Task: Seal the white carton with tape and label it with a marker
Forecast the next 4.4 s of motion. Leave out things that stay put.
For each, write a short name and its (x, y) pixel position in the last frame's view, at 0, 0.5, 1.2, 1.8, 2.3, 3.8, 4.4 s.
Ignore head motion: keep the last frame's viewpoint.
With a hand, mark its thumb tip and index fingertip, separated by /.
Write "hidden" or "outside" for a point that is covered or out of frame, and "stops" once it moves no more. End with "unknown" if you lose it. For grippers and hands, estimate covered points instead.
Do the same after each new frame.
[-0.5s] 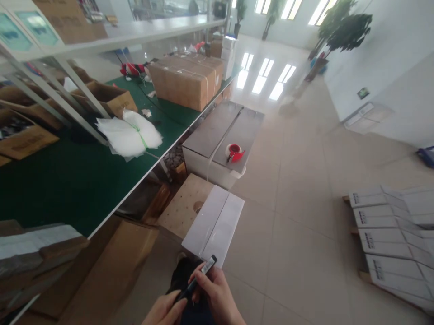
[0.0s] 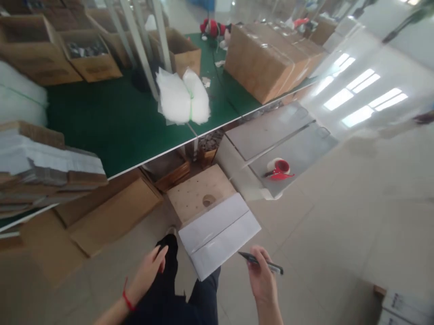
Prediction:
black marker: (262, 263) (221, 226) (216, 229) (216, 231) (216, 227) (229, 224) (278, 241)
black marker cap: (181, 249) (189, 224) stops
left hand: (169, 247)/(162, 266) (191, 224)/(191, 228) stops
right hand: (256, 248)/(255, 252) (215, 228)/(214, 227) (210, 230)/(210, 229) (210, 231)/(210, 231) (211, 227)/(211, 227) (221, 227)/(224, 227) (270, 239)/(269, 236)

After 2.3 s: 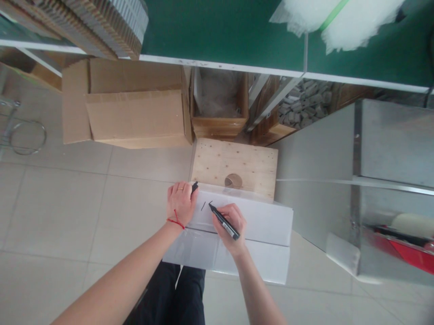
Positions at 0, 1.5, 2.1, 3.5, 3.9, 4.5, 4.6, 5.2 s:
black marker: (224, 222) (247, 238) outside (333, 284) (300, 265) (319, 261) (321, 263) (305, 269)
black marker cap: (195, 187) (194, 187) (192, 183) (288, 195) (296, 202) hidden hidden hidden
left hand: (196, 189)/(193, 191) (195, 188)/(192, 191) (195, 186)/(191, 188) (292, 195)/(283, 201) (298, 198)/(288, 209) stops
right hand: (216, 215)/(216, 216) (231, 229)/(235, 234) outside/(298, 316) (323, 292)/(320, 288) (295, 273)/(301, 271) (316, 265)/(313, 259) (317, 268)/(314, 262) (294, 274)/(302, 275)

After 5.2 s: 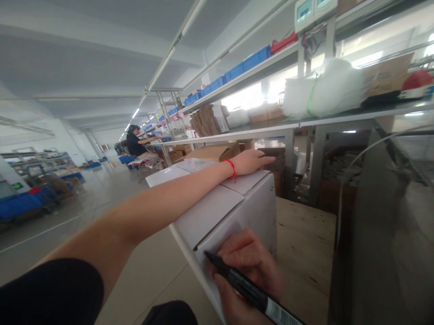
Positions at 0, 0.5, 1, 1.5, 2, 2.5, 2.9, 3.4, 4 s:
black marker: (252, 292) (256, 295) (257, 295) (259, 291) (260, 290) (263, 284) (266, 283) (269, 288) (269, 285)
right hand: (213, 267)/(225, 270) (219, 265)/(226, 274) (219, 263)/(225, 271) (221, 261)/(226, 266) (220, 260)/(227, 264) (224, 255)/(231, 258) (227, 257)/(234, 258) stops

